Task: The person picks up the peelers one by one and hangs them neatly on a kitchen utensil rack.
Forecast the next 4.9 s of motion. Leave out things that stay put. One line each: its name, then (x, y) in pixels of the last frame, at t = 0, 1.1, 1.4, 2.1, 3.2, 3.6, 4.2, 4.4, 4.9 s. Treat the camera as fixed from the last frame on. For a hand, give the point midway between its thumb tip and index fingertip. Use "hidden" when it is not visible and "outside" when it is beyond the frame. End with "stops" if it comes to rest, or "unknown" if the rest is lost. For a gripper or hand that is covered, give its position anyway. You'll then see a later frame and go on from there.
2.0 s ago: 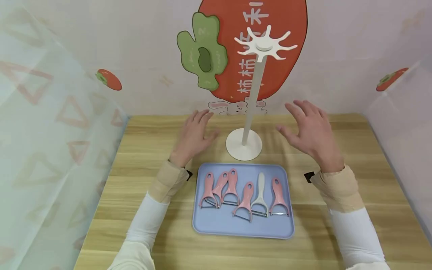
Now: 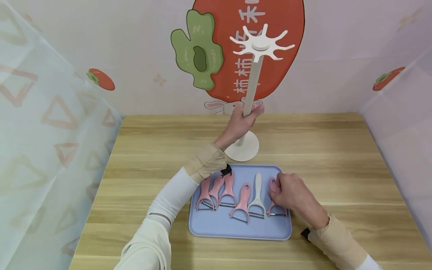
pink peeler: (275, 197) (274, 174) (277, 160) (280, 148) (288, 121) (295, 107) (299, 89) (300, 83) (299, 68)
right hand: (272, 192) (269, 170) (273, 158) (277, 145) (288, 116) (293, 101) (296, 83) (297, 77) (297, 61)

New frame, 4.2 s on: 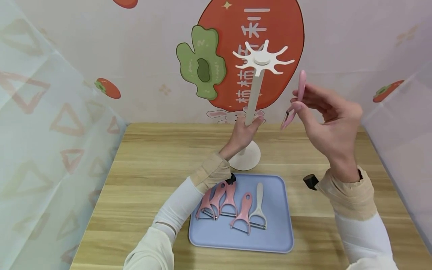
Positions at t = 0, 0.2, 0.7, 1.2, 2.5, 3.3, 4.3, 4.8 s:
pink peeler: (298, 100) (300, 94) (298, 81) (293, 81) (282, 88) stops
right hand: (296, 94) (296, 89) (297, 74) (289, 73) (281, 80) (278, 83) (282, 98) (272, 134)

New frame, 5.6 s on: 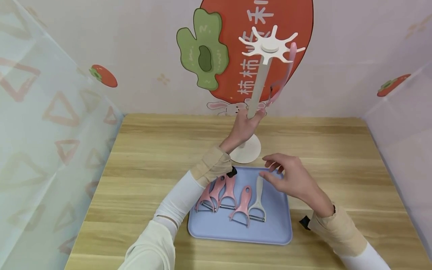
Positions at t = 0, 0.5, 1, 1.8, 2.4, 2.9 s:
white peeler: (259, 200) (259, 200) (258, 200) (263, 197) (265, 195) (269, 186)
right hand: (260, 169) (253, 187) (252, 190) (254, 187) (258, 186) (262, 179)

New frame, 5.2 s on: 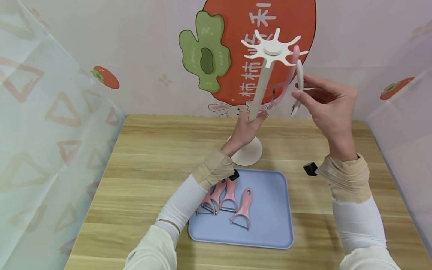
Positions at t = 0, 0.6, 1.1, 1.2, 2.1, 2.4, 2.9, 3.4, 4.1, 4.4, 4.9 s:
white peeler: (300, 89) (306, 85) (309, 82) (309, 82) (316, 80) (313, 81) (338, 77) (321, 66) (313, 54) (305, 55) (296, 63)
right hand: (298, 84) (305, 79) (308, 76) (308, 76) (317, 71) (316, 73) (311, 78) (305, 75) (303, 63) (296, 64) (288, 68)

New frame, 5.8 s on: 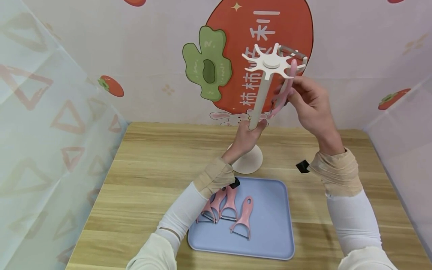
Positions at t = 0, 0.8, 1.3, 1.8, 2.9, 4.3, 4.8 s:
left hand: (264, 124) (262, 128) (258, 129) stops
right hand: (282, 86) (278, 95) (279, 104) (268, 132) (239, 211) (245, 207) (249, 216)

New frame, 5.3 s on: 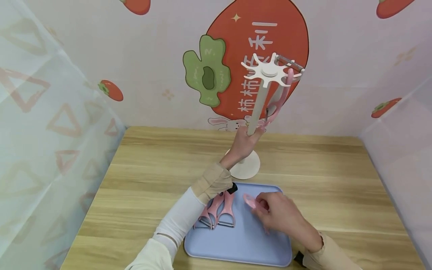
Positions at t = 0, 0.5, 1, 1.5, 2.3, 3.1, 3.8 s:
pink peeler: (258, 210) (274, 184) (280, 175) (287, 162) (290, 137) (292, 115) (285, 103)
right hand: (253, 210) (267, 184) (275, 175) (283, 162) (287, 137) (289, 113) (280, 100)

